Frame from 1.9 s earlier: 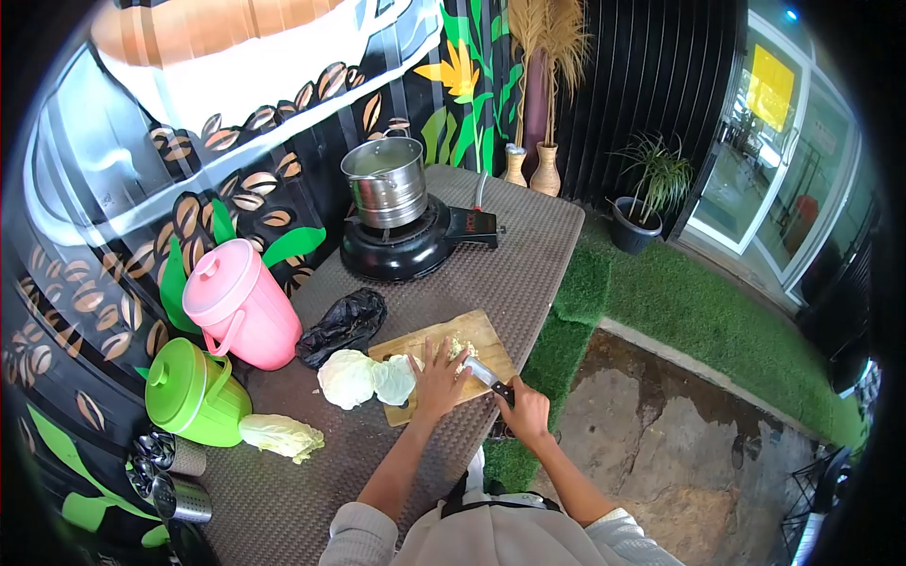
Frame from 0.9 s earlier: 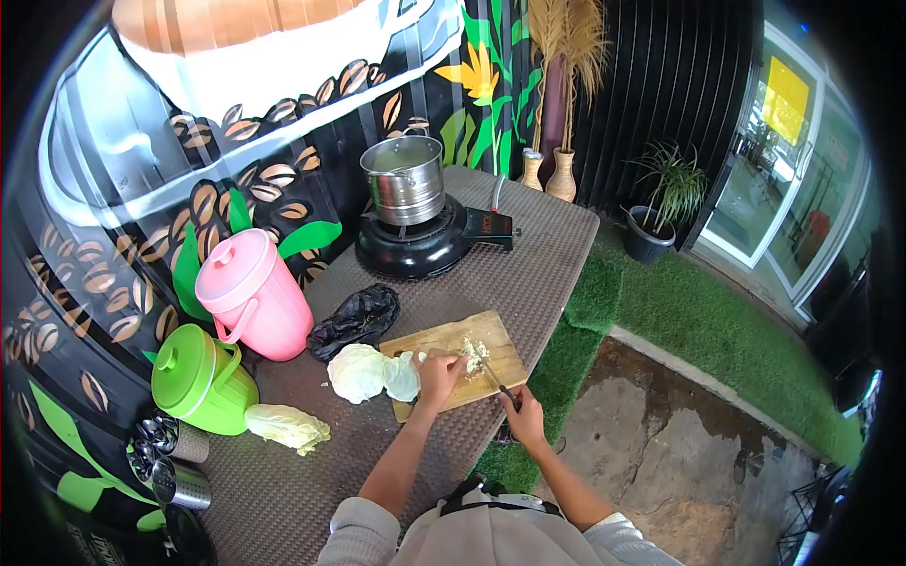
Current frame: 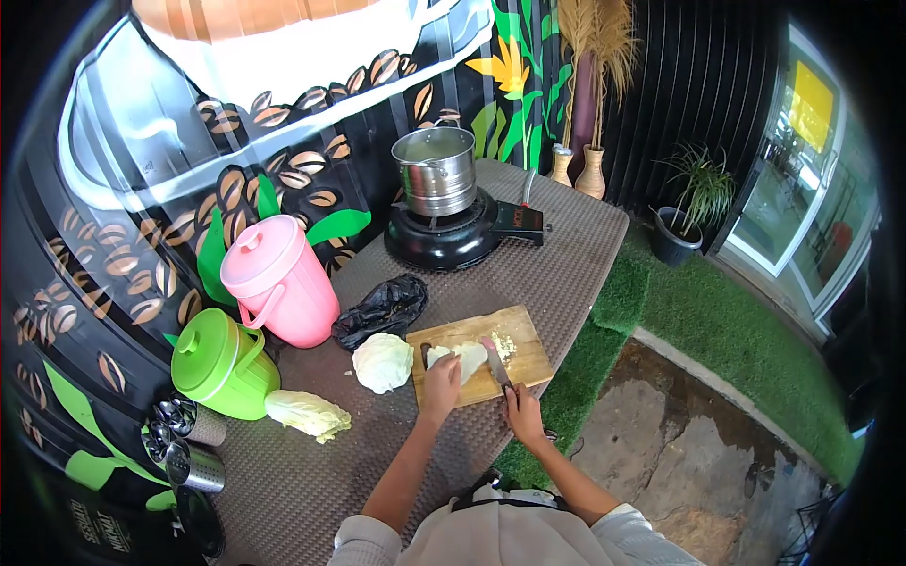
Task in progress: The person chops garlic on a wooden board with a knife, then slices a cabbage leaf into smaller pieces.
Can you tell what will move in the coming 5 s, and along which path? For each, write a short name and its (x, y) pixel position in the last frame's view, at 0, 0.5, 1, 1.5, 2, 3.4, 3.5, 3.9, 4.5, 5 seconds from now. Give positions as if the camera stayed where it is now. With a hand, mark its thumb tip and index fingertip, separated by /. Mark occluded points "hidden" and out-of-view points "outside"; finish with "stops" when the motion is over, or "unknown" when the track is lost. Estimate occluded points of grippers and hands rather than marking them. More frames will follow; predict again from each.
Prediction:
black-handled kitchen knife: (498, 369) (486, 377) (486, 372) (471, 361) (471, 368) (453, 353) (453, 352) (481, 341) (514, 361) (505, 365)
pale cabbage leaf: (459, 359) (454, 359) (459, 366) (463, 362) (467, 360) (468, 355) (468, 355) (468, 355) (455, 349) (445, 338)
pale cabbage leaf piece: hidden hidden hidden hidden hidden (349, 332) (369, 334) (378, 345) hidden hidden
left hand: (461, 364)/(459, 355) (457, 373)/(448, 355) (442, 365)/(450, 350) (456, 356)/(445, 344) (455, 356)/(447, 343) (374, 341)/(376, 331) (391, 356)/(392, 344) (447, 357)/(447, 349) (461, 355)/(455, 339) (448, 350)/(439, 329)
right hand: (508, 390)/(511, 398) (497, 395)/(503, 395) (495, 388)/(504, 388) (480, 378)/(488, 378) (485, 394)/(490, 390) (467, 368)/(469, 378) (468, 368)/(469, 378) (490, 364)/(489, 368) (518, 384)/(517, 386) (513, 386)/(512, 391)

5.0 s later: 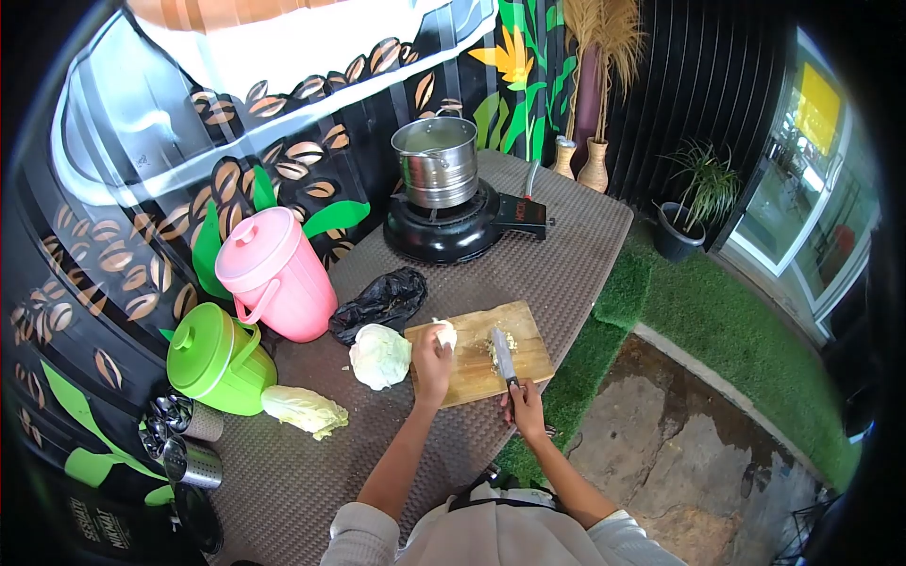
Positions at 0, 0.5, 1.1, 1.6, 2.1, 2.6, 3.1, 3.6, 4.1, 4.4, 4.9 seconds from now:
black-handled kitchen knife: (505, 364) (511, 362) (514, 365) (509, 363) (514, 361) (493, 365) (489, 363) (482, 356) (484, 360) (478, 352) (478, 353)
pale cabbage leaf: (444, 335) (475, 348) (476, 343) (478, 353) (484, 344) (471, 358) stops
left hand: (447, 347)/(438, 326) (479, 372)/(483, 357) (471, 343)/(475, 340) (477, 361)/(473, 353) (470, 339)/(469, 339) (476, 360)/(472, 349) stops
right hand: (513, 385)/(512, 390) (517, 385)/(515, 388) (522, 387)/(521, 392) (516, 385)/(516, 388) (521, 383)/(520, 387) (503, 392)/(510, 383) (499, 397)/(505, 385) (493, 392)/(501, 372) (497, 394)/(502, 374) (492, 390)/(497, 372) (492, 383)/(496, 374)

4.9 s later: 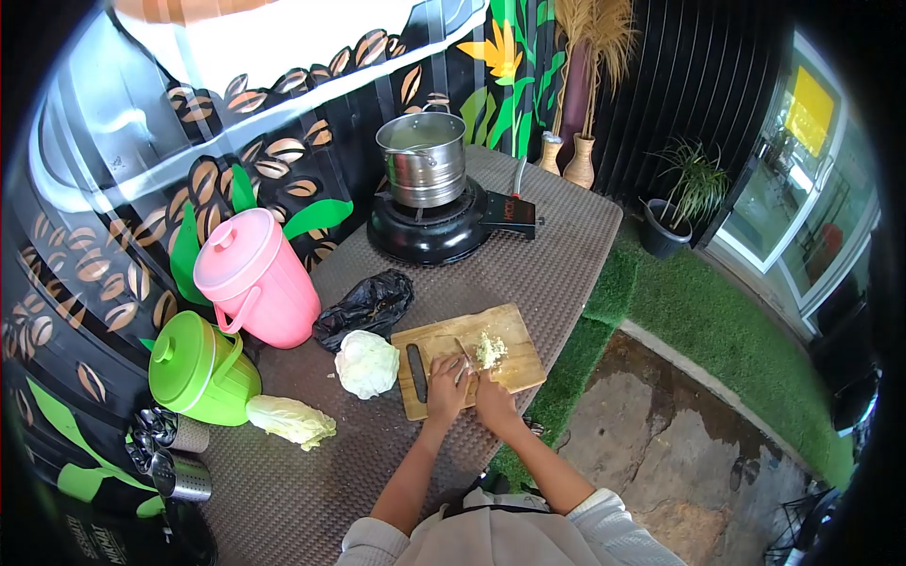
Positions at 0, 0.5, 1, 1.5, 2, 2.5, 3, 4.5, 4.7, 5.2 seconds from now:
right hand: (483, 390)/(488, 381) (484, 395)/(488, 383) (482, 402)/(488, 390) (482, 400)/(487, 386) (479, 396)/(485, 383) (480, 394)/(484, 381) (479, 397)/(485, 384) (478, 408)/(485, 396) (479, 395)/(484, 381) (478, 398)/(482, 387)

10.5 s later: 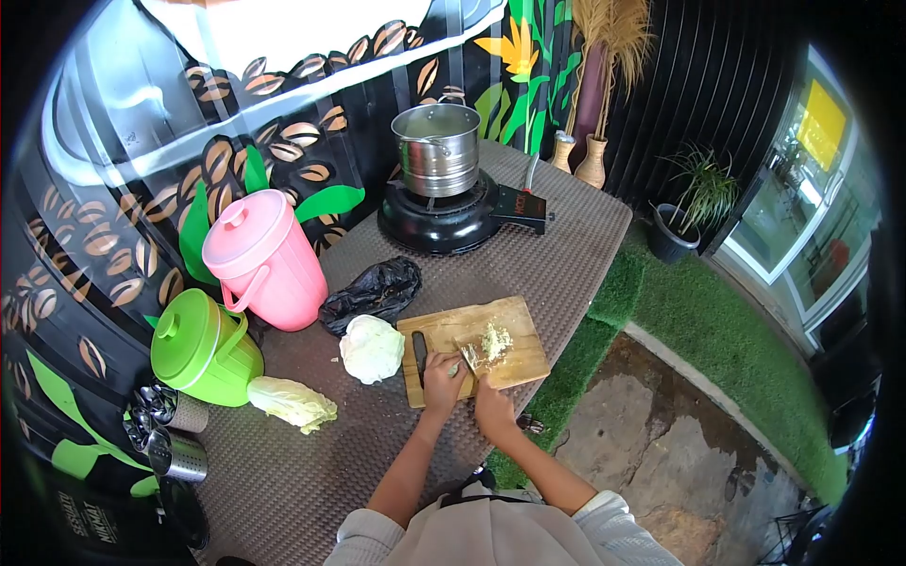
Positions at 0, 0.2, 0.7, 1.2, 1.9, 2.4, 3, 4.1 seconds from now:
right hand: (481, 397)/(488, 385) (487, 386)/(490, 374) (485, 385)/(490, 378) (483, 391)/(488, 377) (480, 384)/(485, 374) (481, 388)/(486, 375) (477, 394)/(485, 384) (482, 377)/(488, 366)

